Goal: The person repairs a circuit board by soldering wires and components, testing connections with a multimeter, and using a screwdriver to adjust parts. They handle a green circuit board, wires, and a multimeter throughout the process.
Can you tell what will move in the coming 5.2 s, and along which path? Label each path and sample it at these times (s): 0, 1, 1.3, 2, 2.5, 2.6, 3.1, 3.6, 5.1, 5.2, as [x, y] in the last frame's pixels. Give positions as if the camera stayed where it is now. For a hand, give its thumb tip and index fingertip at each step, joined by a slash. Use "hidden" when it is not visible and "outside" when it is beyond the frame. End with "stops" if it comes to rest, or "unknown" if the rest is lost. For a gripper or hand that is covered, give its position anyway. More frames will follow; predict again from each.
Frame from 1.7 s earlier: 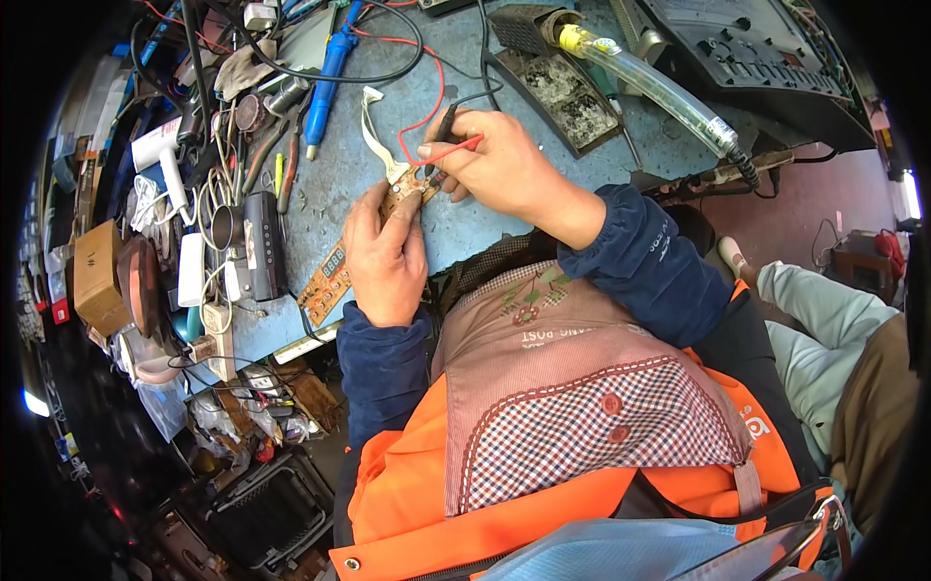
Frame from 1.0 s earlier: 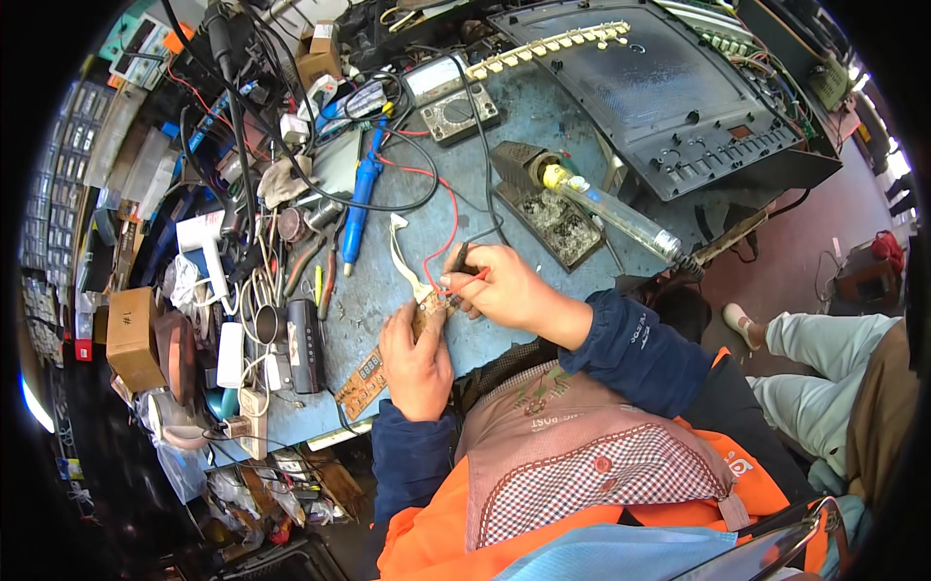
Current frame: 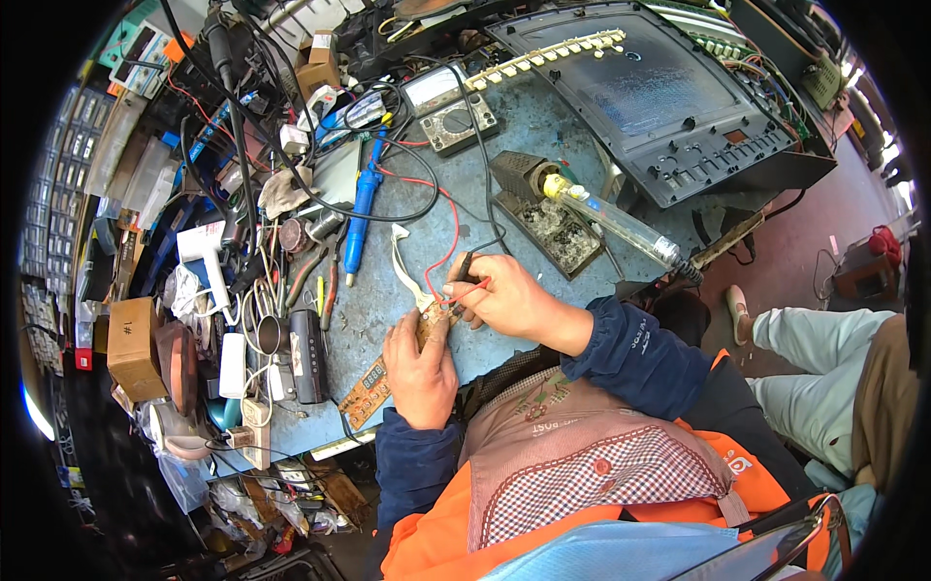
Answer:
red multimeter probe: [463, 292] [461, 291] [479, 279] [472, 285] [474, 286] [474, 284] [467, 290] [475, 290] [483, 289] [485, 289]
left hand: [438, 347]/[442, 318] [435, 349]/[442, 316] [435, 346]/[412, 319] [440, 366]/[400, 345] [445, 331]/[443, 316] [446, 332]/[445, 314] [446, 332]/[444, 311] [449, 332]/[446, 315] [460, 329]/[451, 308] [460, 331]/[450, 312]

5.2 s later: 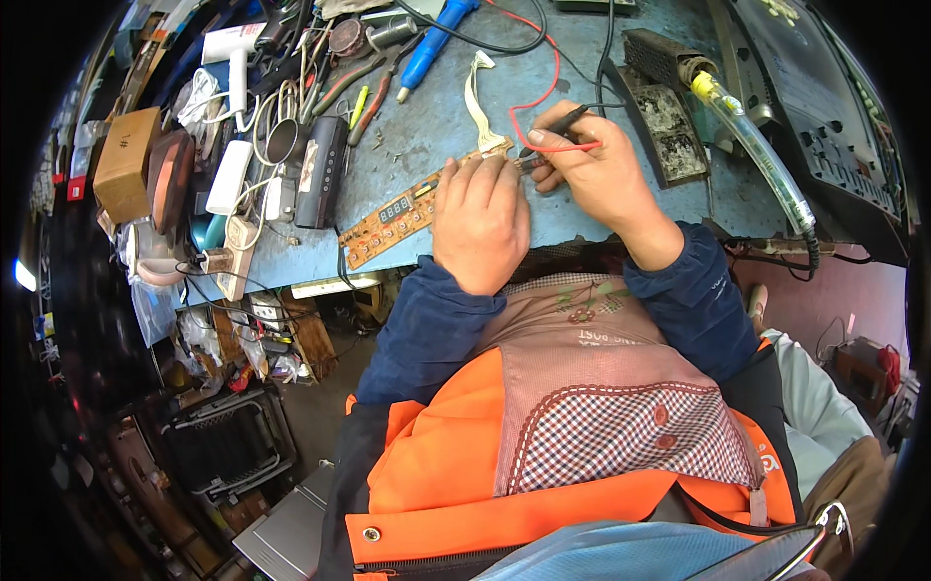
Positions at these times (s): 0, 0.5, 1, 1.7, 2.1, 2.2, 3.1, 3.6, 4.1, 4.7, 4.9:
long green and brown circuit board: [426, 202] [427, 201] [425, 203] [433, 193] [428, 193] [426, 196] [475, 194] stops
red multimeter probe: [569, 154] [569, 149] [570, 146] [632, 123] [587, 114] [584, 113] [531, 177] [530, 174] [524, 168] stops
black multimeter probe: [553, 132] [552, 130] [555, 131] [608, 120] [562, 106] [553, 110] [581, 142] stops
left hand: [517, 190]/[515, 164] [519, 186]/[515, 162] [522, 183]/[517, 162] [374, 220]/[359, 189] [405, 230]/[388, 192] [409, 231]/[391, 201] [480, 204]/[467, 175] [484, 205]/[471, 175] stops
right hand: [531, 132]/[532, 140] [536, 129]/[534, 133] [543, 122]/[542, 125] [592, 119]/[599, 110] [567, 127]/[588, 124] [564, 129]/[586, 129] [492, 184]/[487, 168] stops

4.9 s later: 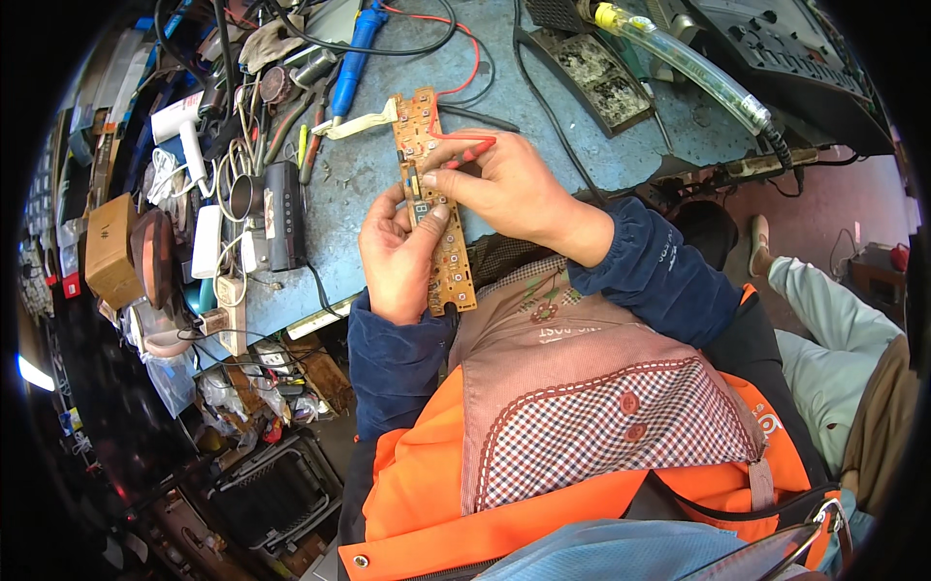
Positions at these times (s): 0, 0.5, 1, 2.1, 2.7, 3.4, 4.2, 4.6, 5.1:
long green and brown circuit board: [433, 200] [433, 201] [411, 200] [404, 165] [406, 226] [440, 243] [496, 237] stops
red multimeter probe: [464, 157] [457, 160] [490, 115] [510, 76] stops
clear soldering iron with yellow collar: [679, 57] [679, 57] [679, 57] [679, 57] [764, 136] [712, 159] [672, 157] stops
left hand: [441, 208]/[426, 182] [441, 210]/[421, 181] [409, 217]/[396, 184] [414, 143]/[331, 92] [333, 140]/[366, 117] [401, 141]/[439, 131] [492, 125]/[529, 129] [492, 125]/[527, 137] [494, 125]/[526, 137]
right hand: [431, 180]/[428, 174] [434, 168]/[439, 167] [454, 130]/[467, 144] [439, 229]/[437, 185] [741, 119]/[754, 88] [695, 152]/[701, 131] [671, 158]/[667, 139] stops

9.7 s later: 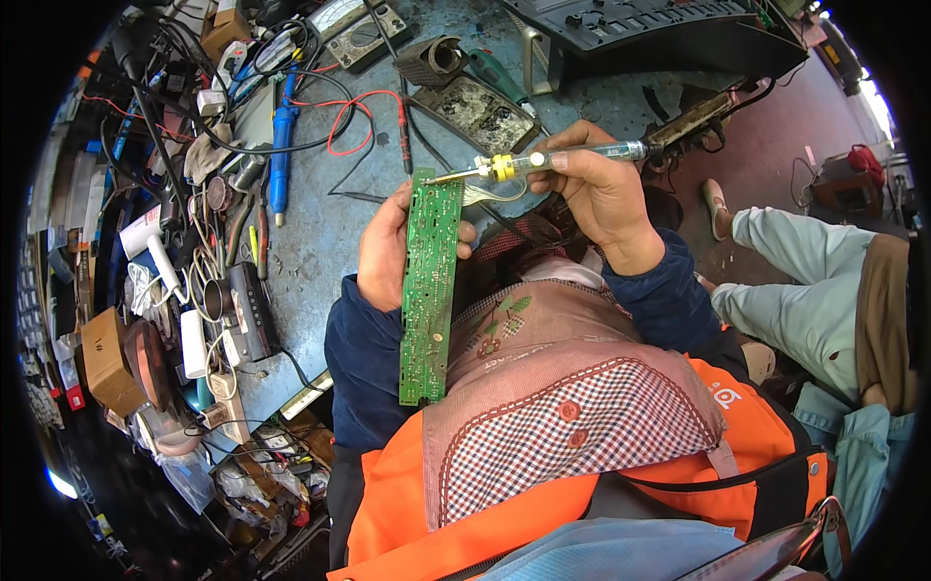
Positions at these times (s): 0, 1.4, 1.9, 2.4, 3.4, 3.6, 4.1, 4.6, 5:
long green and brown circuit board: [428, 286] [296, 321] [288, 292] [353, 224] [420, 230] [420, 230] [420, 230] [341, 178] [356, 187]
black multimeter probe: [364, 196] [364, 196] [364, 196] [364, 196] [371, 197] [326, 173] [301, 187] [275, 203] [253, 218]
clear soldering iron with yellow collar: hidden [582, 142] [582, 145] [602, 152] [565, 122] [563, 124] [537, 151] [534, 149] [561, 158]
left hand: [409, 189]/[443, 185] [256, 235]/[284, 208] [213, 228]/[236, 212] [274, 262]/[285, 251] [336, 169]/[322, 188] [272, 152]/[276, 166] [314, 221]/[306, 208] [343, 233]/[305, 218] [286, 204]/[277, 189]

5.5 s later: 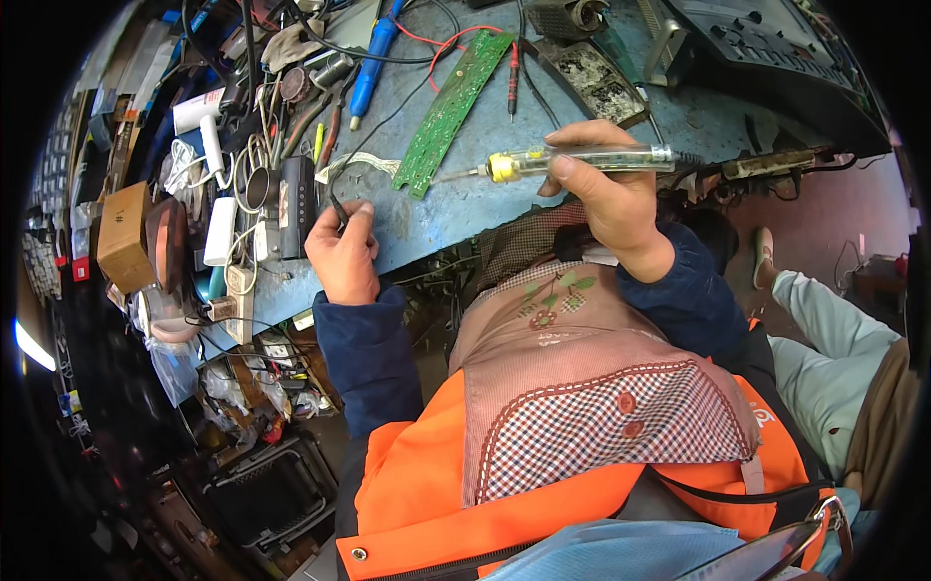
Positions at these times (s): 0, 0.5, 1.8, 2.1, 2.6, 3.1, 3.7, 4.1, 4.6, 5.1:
black multimeter probe: [340, 214] [339, 180] [337, 194] [338, 195] [349, 194] [339, 194] [342, 196] [356, 195] [342, 197] [342, 197]
clear soldering iron with yellow collar: [567, 160] [558, 177] [531, 204] [530, 205] [531, 206] [535, 205] [537, 206] [539, 204] [533, 201] [530, 202]
left hand: [355, 198]/[360, 206] [350, 175]/[358, 176] [395, 161]/[388, 160] [400, 160]/[387, 161] [407, 163]/[396, 159] [400, 160]/[391, 159] [403, 161]/[392, 161] [411, 165]/[401, 164] [400, 161]/[393, 161] [401, 162]/[394, 162]
right hand: [551, 165]/[547, 139] [536, 189]/[537, 161] [507, 210]/[515, 184] [506, 210]/[514, 184] [511, 208]/[517, 184] [511, 208]/[519, 184] [514, 208]/[520, 186] [520, 205]/[525, 185] [511, 205]/[516, 182] [507, 207]/[513, 183]

